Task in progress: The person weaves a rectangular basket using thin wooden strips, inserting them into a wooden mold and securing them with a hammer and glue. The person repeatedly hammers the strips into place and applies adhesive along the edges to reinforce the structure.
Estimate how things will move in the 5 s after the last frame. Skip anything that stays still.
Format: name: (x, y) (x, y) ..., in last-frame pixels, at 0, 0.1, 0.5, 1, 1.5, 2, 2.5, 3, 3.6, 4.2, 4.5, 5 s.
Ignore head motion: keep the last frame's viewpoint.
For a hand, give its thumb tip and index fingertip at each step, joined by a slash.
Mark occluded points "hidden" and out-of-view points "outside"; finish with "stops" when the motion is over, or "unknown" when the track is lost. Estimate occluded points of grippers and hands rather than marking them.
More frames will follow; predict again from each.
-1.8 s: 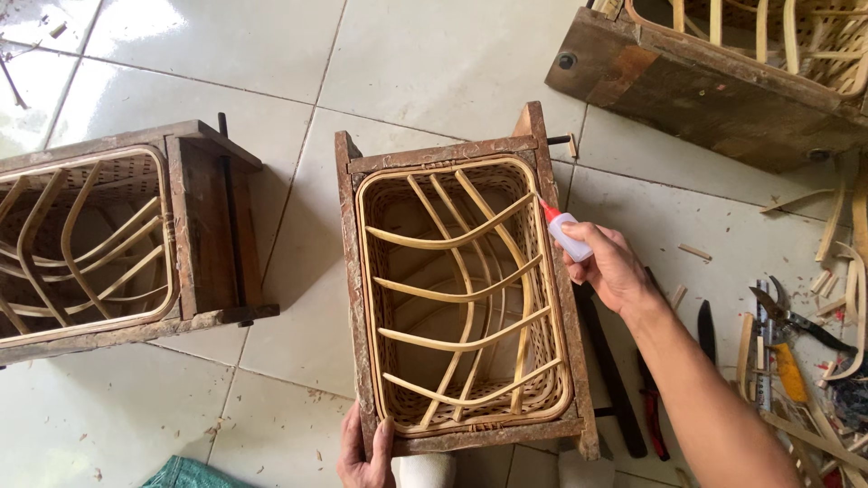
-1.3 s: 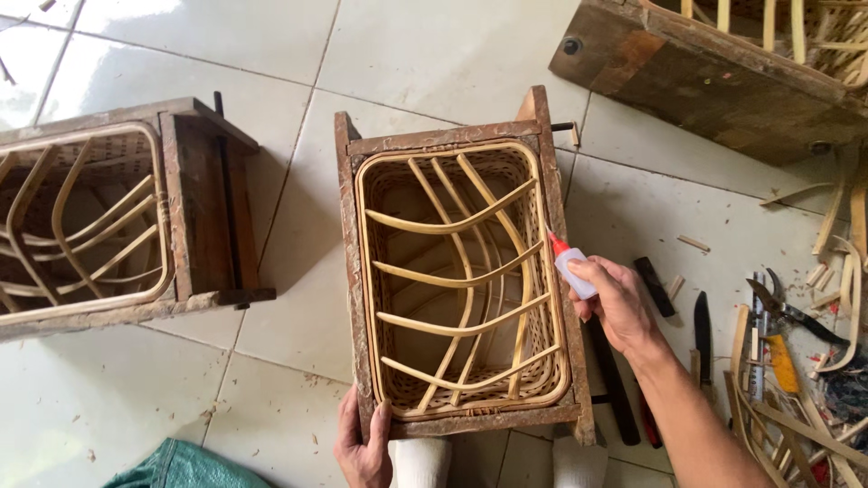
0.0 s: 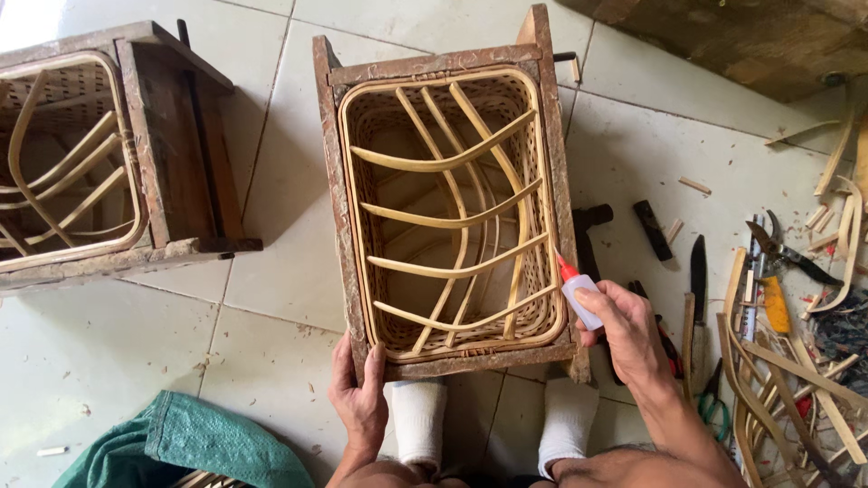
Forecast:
small white glue bottle with red nozzle: (580, 296) (584, 308) (596, 343) (611, 397) (599, 401) (593, 393) (542, 409) (502, 417) (438, 440) (377, 470) (363, 467) (323, 467)
left hand: (375, 350)/(358, 326) (376, 350)/(359, 327) (379, 351)/(360, 327) (379, 352)/(359, 328) (390, 353)/(364, 321) (388, 355)/(364, 324) (397, 361)/(361, 322) (397, 360)/(362, 321) (395, 364)/(357, 321) (372, 356)/(356, 321) stops
right hand: (586, 293)/(578, 304) (590, 306)/(581, 316) (596, 336)/(588, 345) (602, 384)/(596, 379) (615, 378)/(612, 340) (618, 381)/(609, 339) (586, 385)/(583, 343) (576, 378)/(571, 342) (541, 382)/(532, 346) (509, 389)/(502, 349) (505, 387)/(496, 349) (482, 381)/(472, 336)

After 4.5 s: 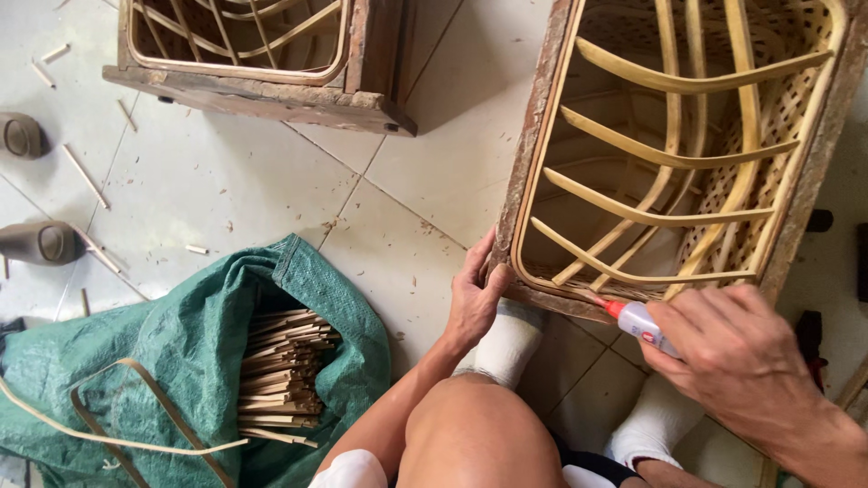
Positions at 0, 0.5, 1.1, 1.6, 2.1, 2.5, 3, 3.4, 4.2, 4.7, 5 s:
small white glue bottle with red nozzle: (640, 324) (621, 306) (536, 200) (522, 178) (539, 135) (563, 76) outside outside outside stops
red and black handled pliers: (811, 351) (811, 351) (811, 351) (811, 351) (811, 351) (811, 351) (811, 351) (811, 351) (705, 308) (615, 271) (583, 271)
left hand: (509, 266)/(497, 227) (506, 264)/(501, 229) (511, 271)/(499, 231) (511, 267)/(497, 228) (510, 269)/(496, 231) (509, 272)/(497, 233) (499, 265)/(487, 232) (502, 258)/(493, 234) (530, 278)/(506, 235) (536, 276)/(502, 223) (541, 270)/(505, 222)
right hand: (650, 346)/(661, 306) (629, 330)/(639, 283) (586, 188)/(555, 173) (562, 167)/(550, 151) (583, 124)/(568, 102) (601, 65)/(581, 54) (833, 125)/outside (818, 288)/(850, 272) unknown

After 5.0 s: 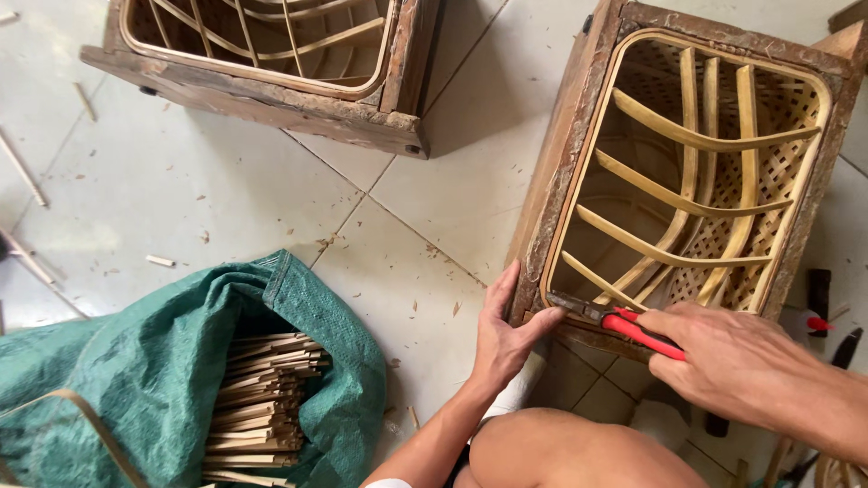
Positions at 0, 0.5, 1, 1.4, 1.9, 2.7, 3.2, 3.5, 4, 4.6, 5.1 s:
small white glue bottle with red nozzle: (811, 325) (811, 325) (811, 325) (811, 325) (811, 325) (811, 325) (832, 359) (855, 355) (635, 290) (591, 258) (585, 252)
red and black handled pliers: (621, 323) (609, 303) (708, 347) (627, 373) (619, 367) (819, 438) (766, 417) stops
left hand: (560, 313)/(518, 262) (559, 308)/(520, 262) (541, 294)/(530, 264) (524, 259)/(527, 257) (517, 251)/(528, 247) (570, 345)/(594, 307) (556, 354)/(546, 284) (545, 326)/(522, 280) (543, 312)/(520, 271) stops
right hand: (660, 365)/(645, 320) (669, 326)/(644, 306) (707, 398)/(714, 391) (621, 405)/(632, 399) (616, 387)/(629, 401) (786, 451)/(797, 463) (767, 360)/(801, 351) (812, 349)/(817, 354) (638, 286)/(618, 248) (600, 242)/(575, 226) (591, 242)/(563, 227)

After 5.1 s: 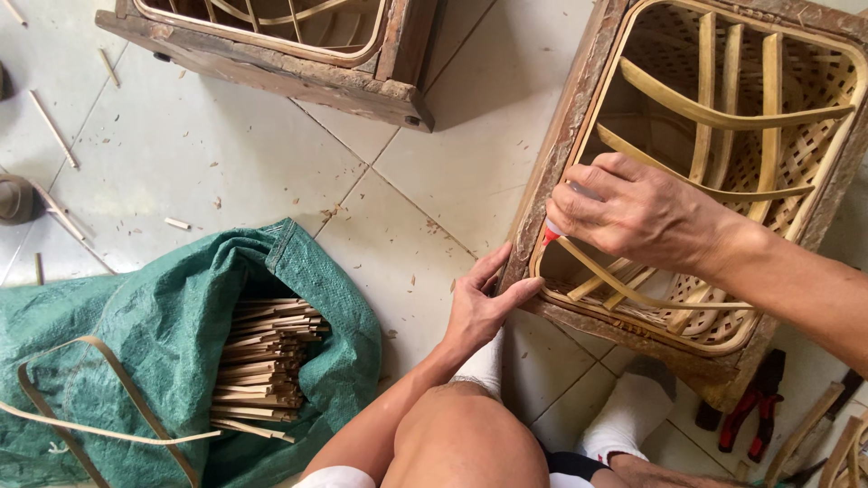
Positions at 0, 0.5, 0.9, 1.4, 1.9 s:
small white glue bottle with red nozzle: (559, 222) (573, 198) (584, 181) (592, 167) (587, 161)
right hand: (582, 215)/(553, 199) (592, 188)/(568, 173) (604, 176)/(576, 157) (609, 151)/(582, 140) (606, 157)/(587, 140)

